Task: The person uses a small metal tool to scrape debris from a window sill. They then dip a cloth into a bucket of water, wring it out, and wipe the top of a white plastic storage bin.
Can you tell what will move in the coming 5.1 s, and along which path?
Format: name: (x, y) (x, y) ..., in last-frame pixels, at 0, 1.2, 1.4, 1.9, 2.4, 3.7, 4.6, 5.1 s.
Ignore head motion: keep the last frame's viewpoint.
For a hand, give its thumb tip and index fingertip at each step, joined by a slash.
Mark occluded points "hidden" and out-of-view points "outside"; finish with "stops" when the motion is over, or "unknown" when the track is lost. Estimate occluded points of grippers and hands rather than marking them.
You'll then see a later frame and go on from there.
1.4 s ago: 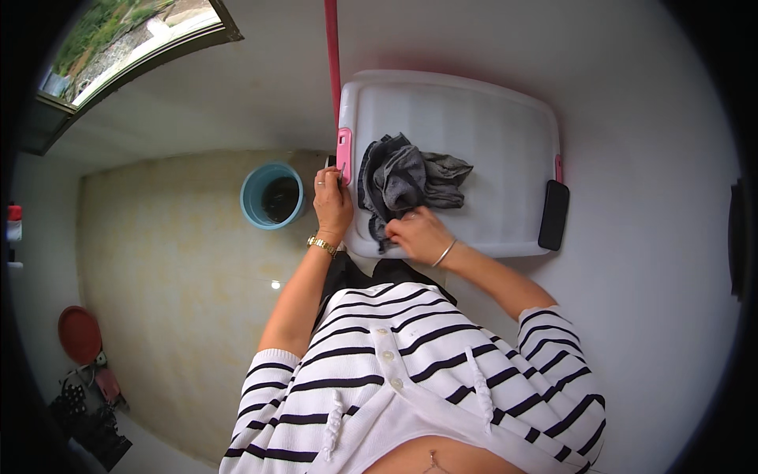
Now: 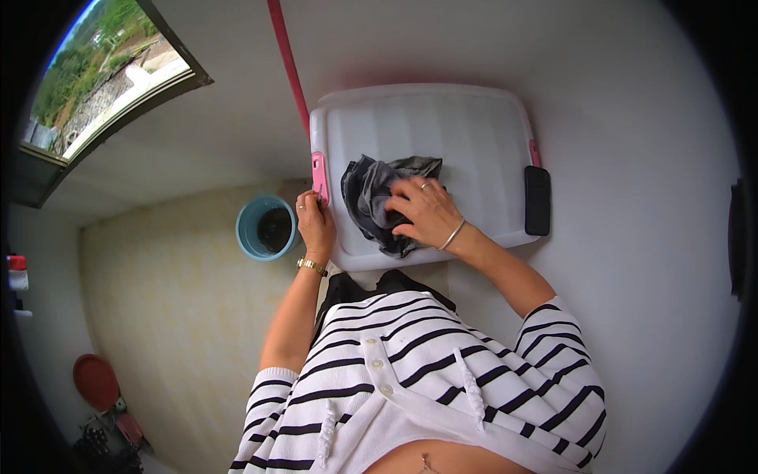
gray cloth: (379, 199) (368, 211) (412, 203) (349, 266) (508, 265) (443, 257) (480, 252) (429, 251)
small black-handled screwdriver: (320, 200) (322, 203) (319, 203) (318, 205) (320, 204) (335, 209) (451, 239) (387, 233)
left hand: (320, 203)/(317, 197) (321, 202)/(319, 197) (320, 205)/(318, 200) (318, 203)/(317, 199) (321, 202)/(320, 199) (345, 206)/(343, 201) (441, 241)/(442, 239) (390, 229)/(391, 225)
right hand: (400, 234)/(389, 209) (388, 225)/(373, 212) (430, 212)/(410, 201) (371, 261)/(337, 252) (505, 269)/(504, 245) (453, 263)/(437, 233) (474, 256)/(484, 227) (438, 256)/(445, 230)

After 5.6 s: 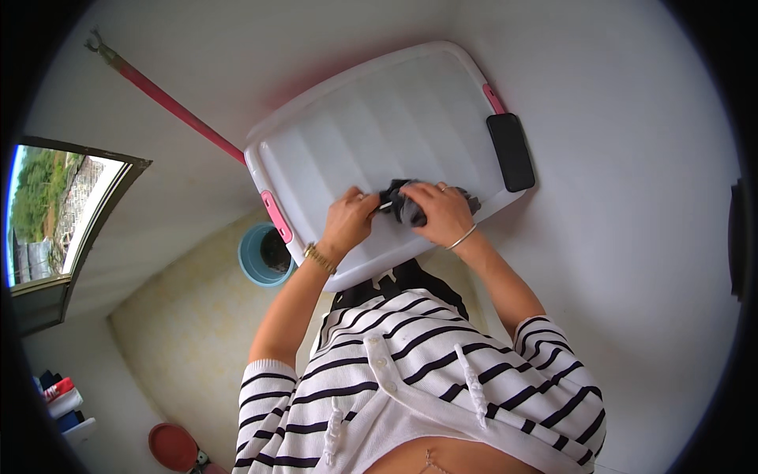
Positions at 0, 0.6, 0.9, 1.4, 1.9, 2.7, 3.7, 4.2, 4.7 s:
gray cloth: (409, 204) (346, 286) (326, 269) (384, 273) (346, 261) (446, 198) (336, 258) (463, 223) (393, 306)
small black-handled screwdriver: (380, 209) (271, 293) (292, 285) (354, 306) (324, 276) (421, 222) (298, 323) (319, 339) (332, 309)
left hand: (369, 211)/(373, 207) (289, 292)/(278, 296) (308, 283)/(296, 289) (364, 309)/(354, 314) (312, 278)/(315, 274) (414, 226)/(408, 226) (316, 309)/(308, 322) (337, 329)/(324, 334) (336, 287)/(331, 273)
right hand: (414, 223)/(404, 191) (318, 287)/(305, 262) (336, 275)/(320, 261) (386, 293)/(377, 291) (349, 282)/(338, 253) (444, 211)/(443, 178) (345, 283)/(325, 271) (455, 238)/(470, 209) (402, 313)/(385, 293)

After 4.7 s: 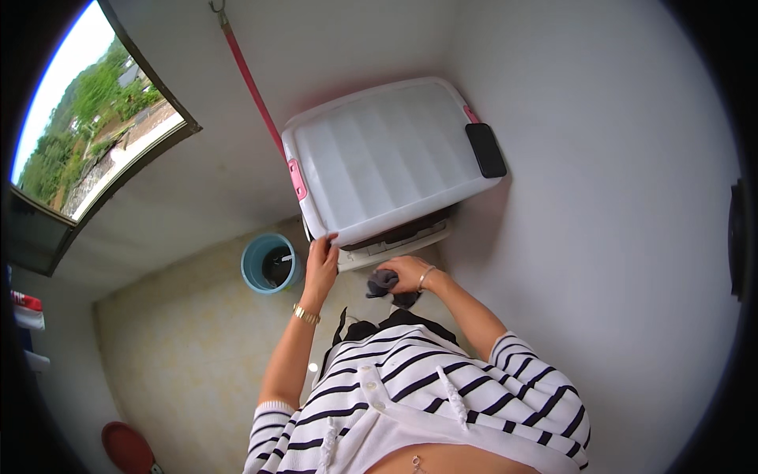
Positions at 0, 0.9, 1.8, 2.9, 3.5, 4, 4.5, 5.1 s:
gray cloth: (385, 284) (405, 307) (352, 370) (371, 304) (344, 320) (333, 257) (344, 255) (380, 248)
small black-handled screwdriver: (329, 260) (368, 192) (368, 192) (368, 192) (368, 192) hidden hidden hidden
left hand: (336, 245)/(333, 235) (377, 305)/(368, 291) (333, 381)/(327, 364) (368, 327)/(362, 311) (320, 313)/(327, 318) (325, 259)/(322, 254) (332, 269)/(333, 262) (380, 262)/(378, 253)
right hand: (393, 291)/(379, 271) (410, 289)/(403, 295) (361, 331)/(353, 336) (357, 309)/(358, 308) (370, 297)/(378, 305) (345, 272)/(341, 255) (334, 275)/(334, 265) (381, 263)/(383, 250)

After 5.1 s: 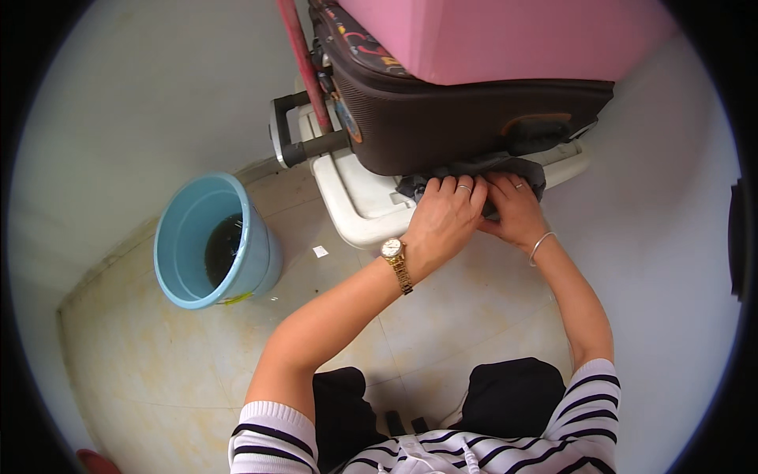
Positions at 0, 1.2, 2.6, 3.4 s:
gray cloth: (474, 178) (567, 153) (565, 152) (545, 163)
left hand: (475, 216)/(472, 187) (560, 179)/(557, 160) (552, 176)/(561, 160) (524, 185)/(535, 165)
right hand: (473, 220)/(479, 183) (560, 154)/(560, 150) (563, 170)/(565, 159) (542, 163)/(542, 158)

